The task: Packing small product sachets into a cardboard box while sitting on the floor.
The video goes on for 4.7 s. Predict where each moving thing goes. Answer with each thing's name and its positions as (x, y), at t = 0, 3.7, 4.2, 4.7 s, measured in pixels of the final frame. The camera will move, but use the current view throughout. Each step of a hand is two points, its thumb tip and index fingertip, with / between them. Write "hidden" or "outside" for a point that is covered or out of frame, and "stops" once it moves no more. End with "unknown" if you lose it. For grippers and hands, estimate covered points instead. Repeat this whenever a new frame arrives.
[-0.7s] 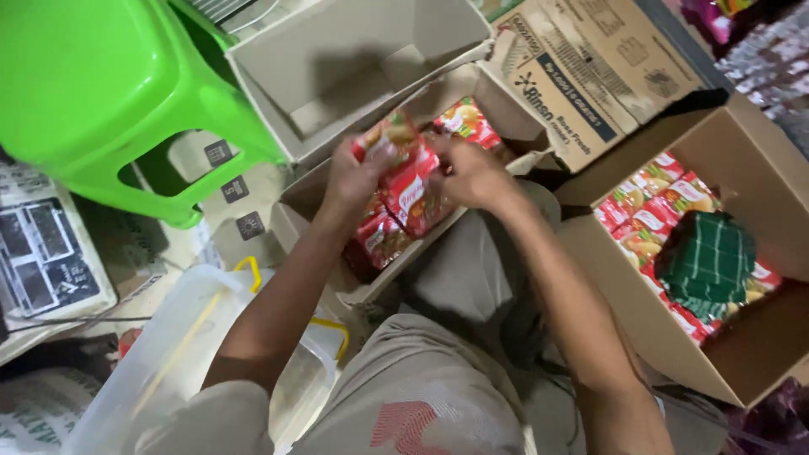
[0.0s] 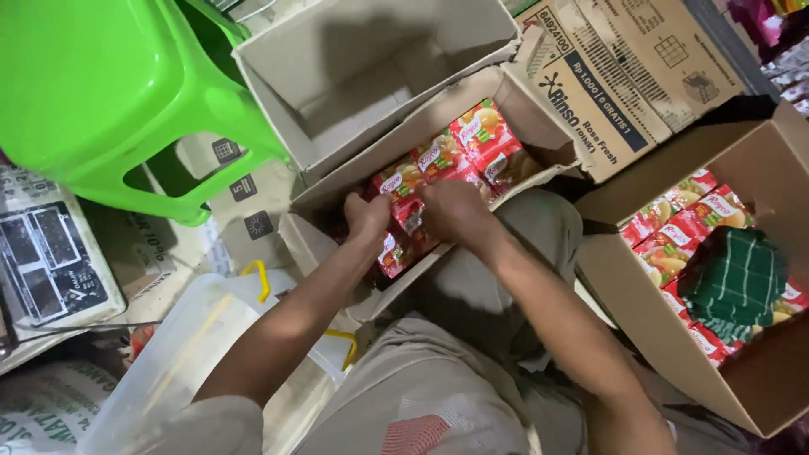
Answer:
green checkered cloth: (736, 279) (723, 386) (802, 408) outside
folded bundle of red Royco sachets: (404, 196) (436, 222) stops
right hand: (429, 221)/(428, 201) (804, 454)/outside outside outside

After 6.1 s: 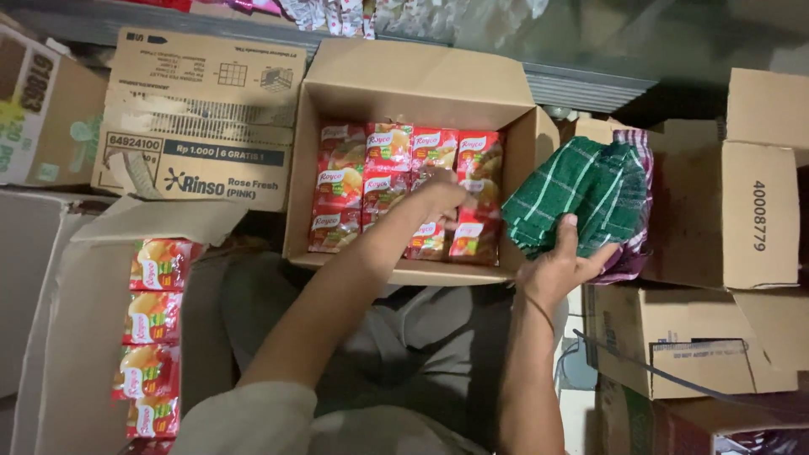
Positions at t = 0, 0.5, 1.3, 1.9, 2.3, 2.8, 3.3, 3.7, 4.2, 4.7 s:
green checkered cloth: (578, 197) (577, 207) (459, 238) (435, 240) (439, 238) (465, 235) (517, 275) (479, 289) (474, 233) (460, 239)
strip of red Royco sachets: (478, 193) (475, 190) (484, 194) (477, 212) (472, 223) (450, 228) (466, 272) (451, 267) (443, 294) (437, 298)
left hand: (477, 201)/(459, 183) (477, 156)/(477, 136) (435, 194)/(456, 201) (396, 196)/(437, 204) (390, 193)/(448, 208) (401, 204)/(458, 203) (447, 196)/(475, 201) (446, 187)/(466, 196) (446, 209)/(471, 208) (448, 223)/(461, 222)
right hand: (569, 223)/(617, 213) (576, 204)/(624, 231) (433, 287)/(446, 248) (430, 266)/(434, 227) (429, 266)/(441, 231) (440, 249)/(470, 215) (494, 248)/(520, 234) (463, 313)/(484, 271) (463, 227)/(479, 199) (454, 250)/(469, 218)

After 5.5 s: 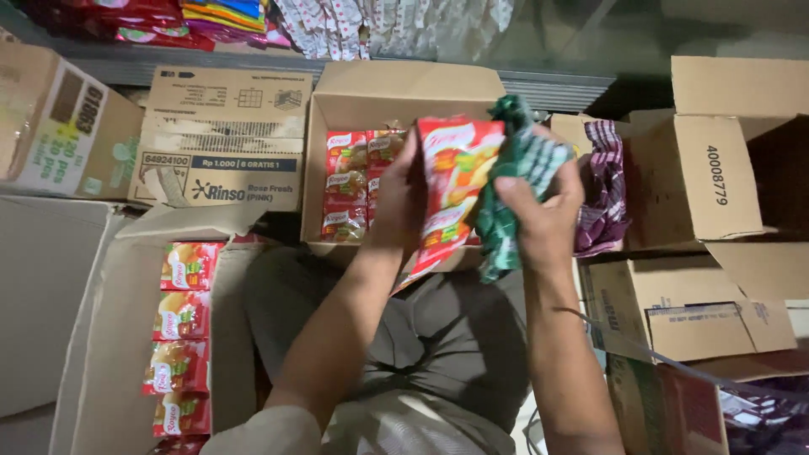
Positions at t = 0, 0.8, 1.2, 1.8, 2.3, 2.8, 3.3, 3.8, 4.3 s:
green checkered cloth: (516, 179) (493, 202) (410, 197) (421, 202) (430, 196) (485, 182) (466, 202) (498, 181) (453, 180)
strip of red Royco sachets: (453, 187) (420, 124) (434, 155) (432, 158) (428, 151) (436, 179) (434, 176) (432, 175) (427, 190)
left hand: (411, 127)/(451, 135) (387, 72)/(422, 76) (398, 153)/(436, 160) (362, 157)/(412, 174) (375, 170)/(428, 170) (382, 169)/(433, 164) (393, 142)/(441, 149) (390, 145)/(425, 141) (386, 158)/(423, 152)
right hand: (491, 178)/(521, 143) (490, 199)/(494, 175) (408, 219)/(420, 174) (400, 236)/(403, 199) (413, 211)/(415, 179) (490, 149)/(483, 151) (442, 191)/(466, 151) (476, 186)/(513, 138) (440, 172)/(450, 139)

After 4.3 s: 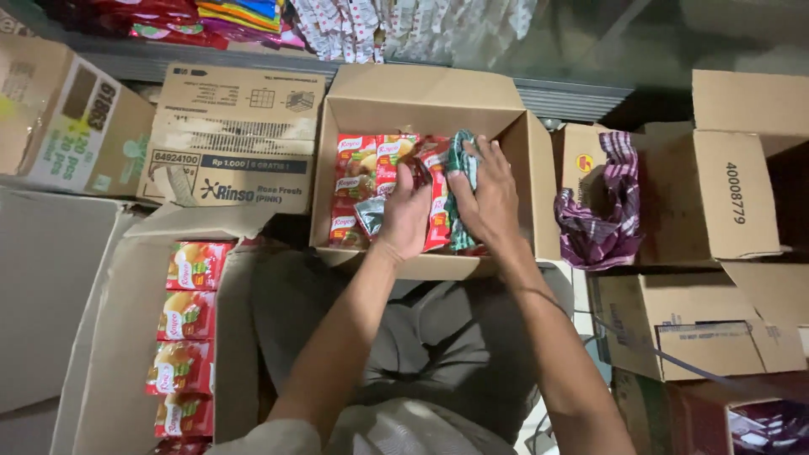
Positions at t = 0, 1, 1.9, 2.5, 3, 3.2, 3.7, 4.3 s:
green checkered cloth: (463, 187) (436, 195) (471, 230) (532, 193) (445, 180) (449, 181) (444, 189) (441, 180)
strip of red Royco sachets: (436, 196) (423, 186) (436, 195) (443, 141) (432, 198) (433, 199) (445, 161) (433, 199)
left hand: (396, 163)/(432, 157) (370, 166)/(416, 165) (407, 137)/(438, 145) (393, 111)/(422, 98) (401, 163)/(435, 157) (400, 159)/(436, 151) (357, 138)/(428, 129) (413, 170)/(453, 167)
right hand: (450, 179)/(460, 145) (429, 200)/(435, 167) (446, 218)/(467, 188) (531, 182)/(535, 184) (429, 180)/(438, 141) (433, 173)/(444, 142) (420, 224)/(423, 181) (428, 180)/(429, 150)

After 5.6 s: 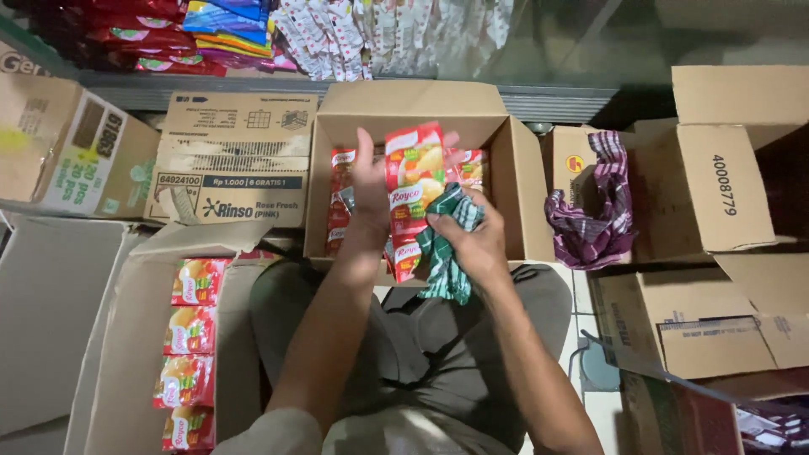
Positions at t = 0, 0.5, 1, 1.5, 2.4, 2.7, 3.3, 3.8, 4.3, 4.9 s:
green checkered cloth: (453, 240) (439, 205) (440, 165) (427, 165) (481, 176) (468, 213) (452, 233) (421, 200) (429, 175) (414, 181)
strip of red Royco sachets: (415, 192) (426, 154) (416, 218) (415, 223) (427, 188) (426, 211) (410, 166) (431, 148) (406, 215) (415, 144)
left hand: (356, 135)/(407, 133) (362, 116)/(456, 109) (396, 144)/(432, 138) (363, 134)/(410, 124) (405, 136)/(444, 152) (423, 148)/(438, 156) (355, 94)/(433, 102) (399, 125)/(396, 107) (384, 126)/(433, 129) (353, 119)/(427, 119)
right hand: (426, 219)/(443, 196) (429, 212)/(461, 161) (424, 171)/(436, 127) (405, 175)/(414, 132) (490, 153)/(487, 143) (445, 176)/(456, 167) (428, 207)/(438, 188) (383, 237)/(391, 189) (407, 175)/(422, 130) (372, 207)/(379, 163)

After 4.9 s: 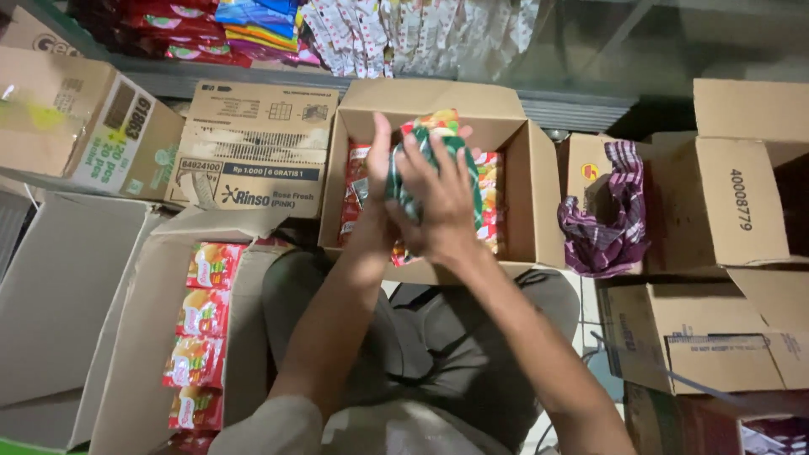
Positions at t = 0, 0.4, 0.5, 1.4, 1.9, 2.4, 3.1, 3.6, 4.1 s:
green checkered cloth: (430, 177) (458, 191) (446, 190) (478, 211) (486, 207) (432, 193) (458, 192) (474, 217) (461, 239)
strip of red Royco sachets: (432, 142) (426, 161) (430, 156) (442, 191) (422, 185) (411, 193) (431, 209) (427, 182) (420, 192)
left hand: (374, 115)/(445, 117) (375, 113)/(438, 112) (385, 116)/(443, 114) (414, 148)/(452, 164) (374, 133)/(421, 138) (385, 159)/(427, 167) (425, 193)/(442, 185) (430, 196)/(443, 184) (391, 154)/(370, 139)
right hand: (388, 200)/(397, 158) (448, 182)/(465, 143) (429, 195)/(448, 151) (455, 175)/(469, 158) (489, 172)/(502, 162) (406, 211)/(412, 169) (452, 155)/(454, 142) (446, 186)/(464, 167) (430, 214)/(443, 189)

